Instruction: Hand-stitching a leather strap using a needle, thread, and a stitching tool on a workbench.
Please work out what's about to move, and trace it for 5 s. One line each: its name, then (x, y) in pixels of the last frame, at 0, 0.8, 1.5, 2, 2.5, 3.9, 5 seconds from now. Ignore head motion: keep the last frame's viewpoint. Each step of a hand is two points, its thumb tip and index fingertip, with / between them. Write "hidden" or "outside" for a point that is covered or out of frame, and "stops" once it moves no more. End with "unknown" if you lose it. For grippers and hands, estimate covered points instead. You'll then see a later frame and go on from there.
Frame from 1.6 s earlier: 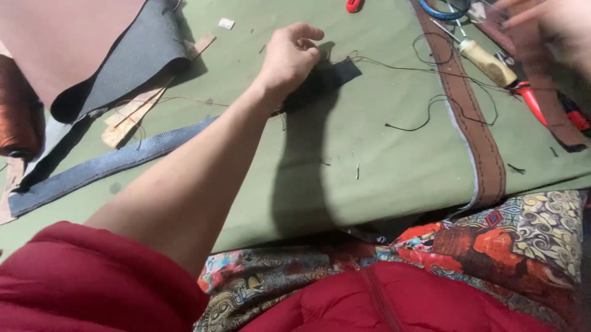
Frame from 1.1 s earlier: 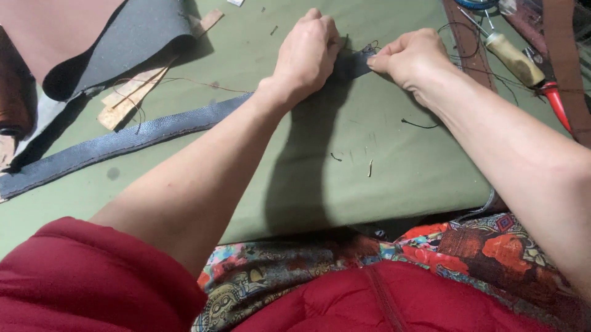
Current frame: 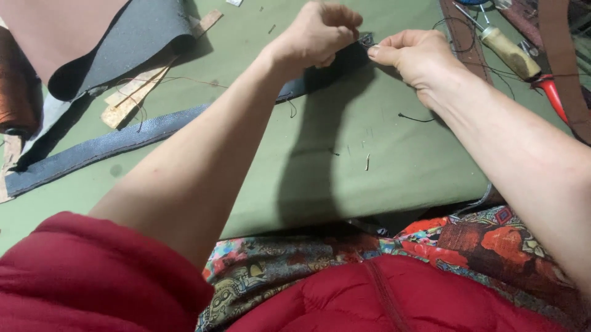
dark blue leather strap: (185, 118) (189, 118) (182, 118) (133, 133) (174, 120) (183, 117) (129, 134)
thin brown thread: (366, 40) (365, 38) (361, 34) (351, 39) (362, 31) (344, 57) (346, 63)
left hand: (352, 34)/(361, 23) (358, 46)/(351, 47) (352, 39)/(349, 44) (341, 45)/(339, 50) (361, 29)/(349, 40) (349, 24)/(330, 34) (325, 31)/(327, 32)
right hand: (368, 52)/(377, 52) (379, 41)/(381, 41) (365, 39)/(373, 42) (366, 41)/(373, 37) (365, 39)/(374, 36) (340, 81)/(342, 86) (363, 30)/(367, 30)

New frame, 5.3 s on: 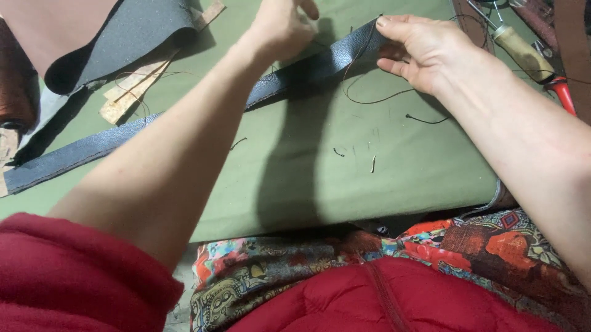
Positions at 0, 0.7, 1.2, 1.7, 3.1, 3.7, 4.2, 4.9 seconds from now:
dark blue leather strap: (139, 126) (192, 110) stops
wooden-handled stitching awl: (518, 49) (518, 49) (518, 49) (518, 49) (507, 37) (508, 24) (401, 93) (400, 89)
thin brown thread: (356, 57) (388, 96) stops
left hand: (298, 25)/(318, 19) (362, 31)/(363, 31) (361, 33)/(361, 38) (359, 37)/(360, 41) (356, 36)/(356, 41) (354, 38)/(358, 38) (357, 42)/(358, 39) (359, 35)/(360, 37)
right hand: (377, 22)/(383, 22) (378, 21)/(383, 20) (376, 21)/(381, 22) (370, 30)/(378, 30) (508, 36)/(517, 30) outside/(479, 15) (385, 65)/(366, 44) (382, 60)/(368, 39)

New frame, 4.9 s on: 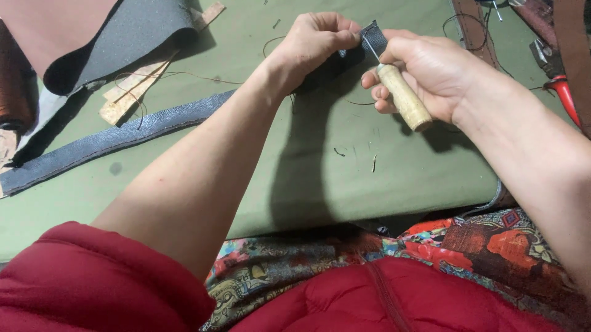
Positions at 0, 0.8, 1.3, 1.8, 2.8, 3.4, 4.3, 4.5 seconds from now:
wooden-handled stitching awl: (400, 91) (397, 84) (399, 89) (400, 103) (401, 104) (412, 111) (403, 81) (405, 73)
left hand: (359, 37)/(360, 38) (357, 43)/(361, 40) (356, 44)/(364, 40) (352, 45)/(365, 44) (346, 56)/(355, 44) (353, 47)/(363, 49) (347, 38)/(355, 40) (340, 36)/(347, 42)
right hand: (382, 62)/(368, 41) (377, 55)/(365, 39) (377, 60)/(378, 40) (374, 67)/(367, 40) (378, 75)/(369, 44) (379, 68)/(369, 48) (377, 38)/(369, 21) (371, 28)/(362, 24)

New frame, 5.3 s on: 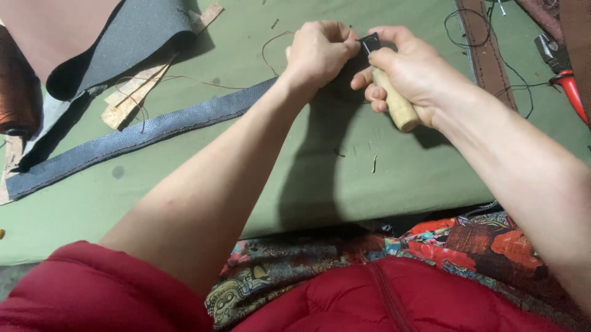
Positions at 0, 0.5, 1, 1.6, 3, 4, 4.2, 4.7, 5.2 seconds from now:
dark blue leather strap: (192, 117) (193, 115) (193, 120) (117, 139) (260, 100) (168, 123) (168, 123) (194, 119) (191, 122)
wooden-handled stitching awl: (392, 95) (389, 112) (387, 110) (384, 117) (386, 117) (384, 112) stops
thin brown thread: (267, 42) (267, 42) (267, 42) (360, 38) (360, 39) (354, 35) (352, 36) (360, 41) (366, 37)
left hand: (354, 41)/(356, 48) (355, 45)/(356, 52) (355, 46)/(357, 49) (346, 44)/(366, 47) (356, 33)/(354, 32) (343, 12)/(343, 13) (336, 9)/(333, 17) (357, 51)/(352, 48) (349, 44)/(348, 50)
right hand: (375, 60)/(370, 34) (378, 76)/(371, 42) (374, 71)/(375, 43) (372, 70)/(374, 46) (371, 74)/(372, 48) (368, 72)/(369, 47) (369, 72)/(368, 48) (372, 72)/(371, 47) (370, 71)/(383, 38)

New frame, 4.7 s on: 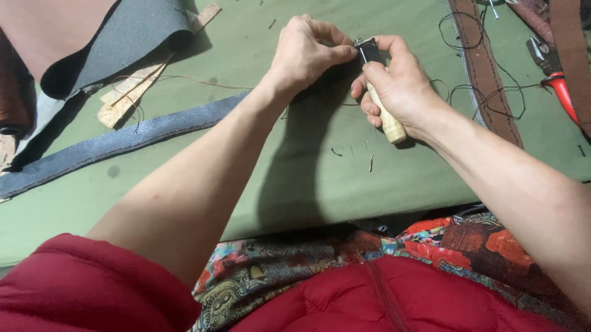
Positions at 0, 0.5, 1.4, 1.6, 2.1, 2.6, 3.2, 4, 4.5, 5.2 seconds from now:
dark blue leather strap: (192, 118) (189, 121) (187, 122) (187, 121) (185, 123) (184, 120) (178, 121) stops
wooden-handled stitching awl: (382, 112) (379, 113) (394, 83) (394, 83) (373, 107) (375, 99) (368, 110) (370, 104) stops
thin brown thread: (358, 41) (364, 38) (361, 38) (359, 38) (356, 35) (354, 39) (347, 31) stops
left hand: (354, 52)/(350, 49) (347, 45)/(345, 50) (351, 40)/(345, 46) (346, 40)/(349, 44) (343, 38)/(343, 44) (345, 42)/(338, 48) (344, 29)/(337, 36) (344, 30)/(333, 41) (344, 31)/(329, 43) (343, 32)/(334, 41)
right hand: (369, 72)/(368, 48) (368, 72)/(381, 39) (365, 45)/(363, 45) (366, 47)/(365, 49) (355, 70)/(356, 42) (363, 59)/(361, 36) (359, 72)/(356, 26) (365, 67)/(352, 27) (365, 68)/(351, 27) (366, 65)/(355, 33)

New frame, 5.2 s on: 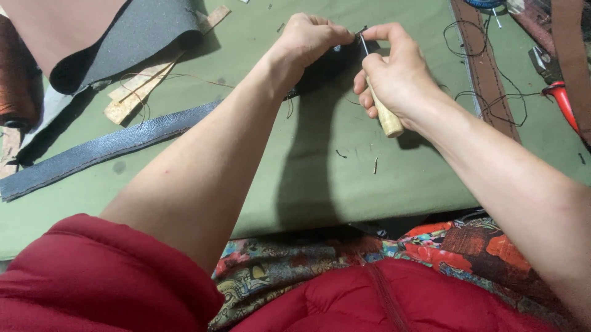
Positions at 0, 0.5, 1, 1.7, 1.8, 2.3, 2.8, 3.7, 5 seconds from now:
wooden-handled stitching awl: (382, 106) (384, 88) (399, 103) (502, 65) (516, 60) stops
thin brown thread: (359, 34) (364, 25) (357, 33) (353, 29) (353, 29) (354, 35) (362, 49) (362, 26) (363, 30)
left hand: (353, 36)/(344, 44) (354, 34)/(346, 41) (351, 30)/(346, 36) (351, 27)/(343, 35) (351, 25)/(345, 31) (350, 34)/(354, 24) (351, 36)/(355, 31) (357, 30)/(351, 37) (361, 29)/(350, 37)
right hand: (376, 68)/(365, 36) (380, 51)/(374, 11) (378, 74)/(384, 29) (472, 18)/(476, 26) (417, 32)/(403, 26) (349, 51)/(355, 55) (367, 41)/(373, 33) (362, 25)/(366, 27) (366, 28)/(364, 32)

